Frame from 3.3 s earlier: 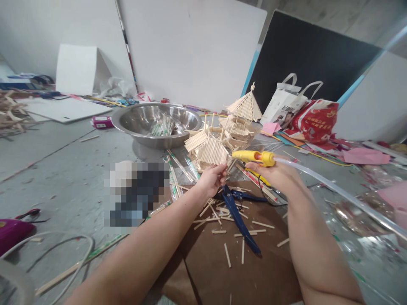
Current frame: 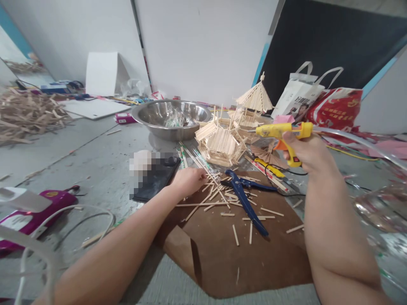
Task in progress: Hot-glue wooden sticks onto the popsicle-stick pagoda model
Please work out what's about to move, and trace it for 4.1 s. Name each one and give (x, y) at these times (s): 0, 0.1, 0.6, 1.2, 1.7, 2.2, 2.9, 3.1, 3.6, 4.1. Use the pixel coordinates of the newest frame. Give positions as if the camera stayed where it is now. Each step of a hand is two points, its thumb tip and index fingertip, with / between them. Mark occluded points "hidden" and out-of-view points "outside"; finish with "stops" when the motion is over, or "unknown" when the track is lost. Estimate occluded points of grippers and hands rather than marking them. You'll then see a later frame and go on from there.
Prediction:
yellow hot glue gun: (283, 133) (283, 133) (283, 132) (264, 128) (260, 130) (258, 129) (267, 127) (266, 128) stops
left hand: (205, 180)/(203, 181) (205, 180)/(203, 181) (203, 178)/(200, 182) (245, 155)/(239, 158) (248, 156)/(245, 160) (251, 154)/(246, 159) (238, 155)/(238, 159) (237, 154)/(235, 158) stops
right hand: (283, 132)/(284, 137) (282, 132)/(283, 137) (279, 134)/(280, 138) (253, 145)/(254, 133) (247, 147)/(250, 137) (246, 146)/(251, 137) (254, 139)/(257, 134) (254, 140)/(257, 134) (252, 142)/(254, 137) (252, 141)/(254, 137)

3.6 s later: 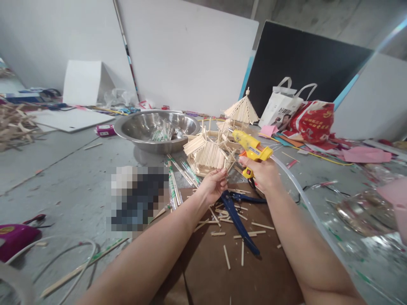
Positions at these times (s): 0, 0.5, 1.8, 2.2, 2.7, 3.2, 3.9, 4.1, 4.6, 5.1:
yellow hot glue gun: (251, 147) (251, 147) (251, 157) (254, 155) (276, 150) (273, 170) (273, 175) stops
blue cutting pliers: (234, 211) (234, 211) (234, 211) (234, 211) (234, 211) (234, 211) (238, 199) (238, 196) (238, 193) (237, 191)
left hand: (228, 170)/(224, 173) (227, 168)/(225, 172) (224, 168)/(224, 171) (225, 169)/(226, 171) (234, 181)/(230, 186) (204, 198)/(201, 202) (199, 199)/(196, 201) (197, 197)/(198, 196) (206, 218)/(215, 214) (199, 205)/(196, 211)
right hand: (241, 159)/(243, 153) (241, 158)/(243, 153) (248, 163)/(251, 170) (251, 162)/(251, 166) (275, 150)/(276, 155) (271, 167)/(274, 173) (242, 211)/(239, 197) (246, 207)/(244, 193) (245, 208)/(237, 200) (236, 216)/(236, 218)

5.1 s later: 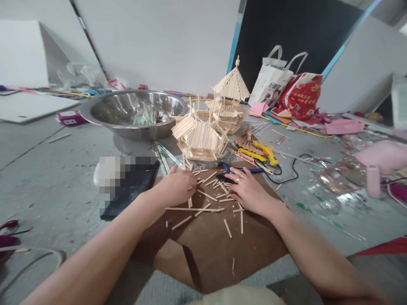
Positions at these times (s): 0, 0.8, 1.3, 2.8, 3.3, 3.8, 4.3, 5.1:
blue cutting pliers: (231, 171) (234, 180) stops
thin wooden stick: (228, 228) (228, 228) (228, 228) (228, 228) (228, 228) (228, 228) (224, 225) (219, 146)
left hand: (195, 189)/(192, 194) (220, 175)/(220, 168) (222, 176)/(216, 181) (197, 167)/(194, 169) (200, 167)/(197, 168) (217, 185)/(214, 188) (212, 185)/(210, 188) (220, 153)/(222, 154)
right hand: (232, 194)/(231, 196) (225, 177)/(224, 174) (221, 170)/(220, 168) (218, 188)/(218, 188) (220, 194)/(223, 195) (221, 183)/(221, 182) (227, 225)/(228, 226) (219, 144)/(221, 146)

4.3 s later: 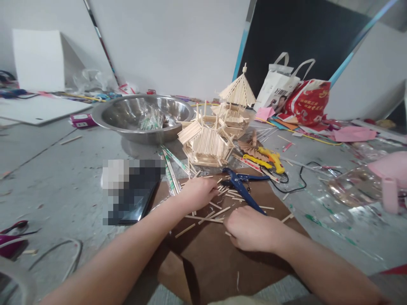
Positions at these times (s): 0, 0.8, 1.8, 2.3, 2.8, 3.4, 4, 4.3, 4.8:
blue cutting pliers: (240, 186) (240, 186) (240, 186) (240, 186) (240, 186) (240, 186) (247, 180) (261, 167) (250, 177)
thin wooden stick: (228, 234) (225, 152) (223, 153) (223, 154) (223, 154) (227, 160) (225, 155) (228, 163) (236, 175)
left hand: (217, 191)/(214, 194) (226, 159)/(228, 160) (226, 156)/(224, 162) (224, 159)/(222, 161) (224, 158)/(224, 161) (228, 164)/(225, 170) (224, 165)/(223, 171) (226, 169)/(226, 174) (233, 177)/(231, 182)
right hand: (232, 235)/(233, 235) (225, 150)/(227, 152) (222, 150)/(224, 153) (223, 151)/(225, 153) (223, 150)/(225, 153) (234, 182)/(235, 166) (258, 194)/(252, 170) (265, 180)/(262, 162) (254, 188)/(249, 172)

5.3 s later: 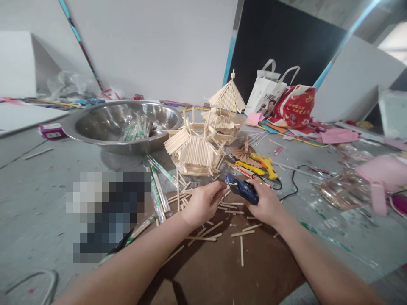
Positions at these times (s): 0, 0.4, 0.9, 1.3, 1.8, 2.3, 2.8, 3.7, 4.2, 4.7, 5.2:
yellow hot glue gun: (264, 164) (264, 164) (264, 164) (264, 164) (264, 164) (262, 162) (260, 147) (243, 163) (241, 164) (247, 163) (249, 161)
blue cutting pliers: (244, 189) (244, 189) (247, 184) (240, 190) (240, 207) stops
thin wooden stick: (227, 189) (226, 189) (226, 185) (217, 173) (218, 173) (216, 169) (216, 169) (217, 173) (215, 172) (216, 171) (216, 164)
left hand: (225, 192)/(224, 197) (226, 193)/(224, 200) (224, 188)/(224, 197) (219, 177)/(217, 185) (218, 179)/(218, 184) (217, 177)/(215, 182) (218, 178)/(216, 182) (220, 179)/(217, 184) (219, 178)/(215, 183) (219, 176)/(215, 181) (217, 168)/(213, 174)
right hand: (248, 200)/(244, 185) (247, 201)/(243, 188) (248, 193)/(249, 188) (240, 201)/(240, 184) (253, 175)/(254, 169) (263, 166)/(266, 169) (256, 163)/(254, 161) (241, 173)/(240, 165) (239, 174)/(238, 167) (244, 173)/(242, 167) (246, 170)/(242, 163)

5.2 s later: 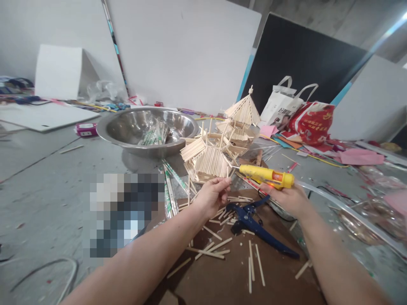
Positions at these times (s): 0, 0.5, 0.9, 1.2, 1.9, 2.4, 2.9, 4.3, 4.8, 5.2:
yellow hot glue gun: (267, 176) (264, 177) (263, 173) (260, 168) (257, 162) (258, 160) (260, 164) (279, 176) (281, 183) (279, 185)
left hand: (232, 179)/(227, 184) (230, 177)/(226, 183) (230, 177)/(226, 184) (231, 177)/(226, 184) (230, 177)/(228, 182) (230, 177)/(228, 182) (230, 177)/(227, 182) (208, 212)/(209, 218) (194, 202)/(195, 205) (186, 200)/(188, 202)
right hand: (261, 184)/(257, 177) (259, 186)/(256, 178) (259, 181)/(256, 175) (257, 176)/(255, 170) (254, 170)/(255, 170) (255, 170)/(254, 168) (257, 174)/(256, 170) (276, 184)/(277, 188) (277, 192)/(282, 197) (275, 196)/(281, 197)

